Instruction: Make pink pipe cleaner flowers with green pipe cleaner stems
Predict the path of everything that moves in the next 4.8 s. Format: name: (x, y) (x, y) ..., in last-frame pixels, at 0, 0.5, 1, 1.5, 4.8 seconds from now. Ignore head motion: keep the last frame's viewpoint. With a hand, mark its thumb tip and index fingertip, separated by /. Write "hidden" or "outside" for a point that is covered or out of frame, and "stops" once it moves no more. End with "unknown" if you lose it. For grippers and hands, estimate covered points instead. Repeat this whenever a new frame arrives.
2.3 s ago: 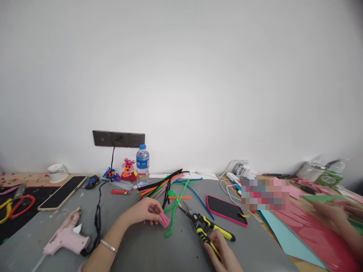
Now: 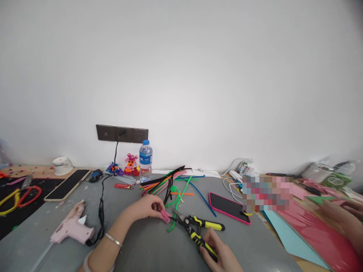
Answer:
right hand: (200, 247)/(206, 248) (200, 247)/(203, 245) (200, 247)/(202, 244) (200, 247)/(202, 243) (169, 204)/(159, 192)

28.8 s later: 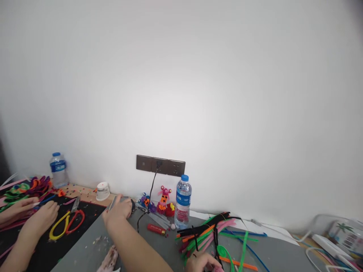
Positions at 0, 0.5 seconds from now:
right hand: (106, 213)/(122, 195) (99, 215)/(123, 192)

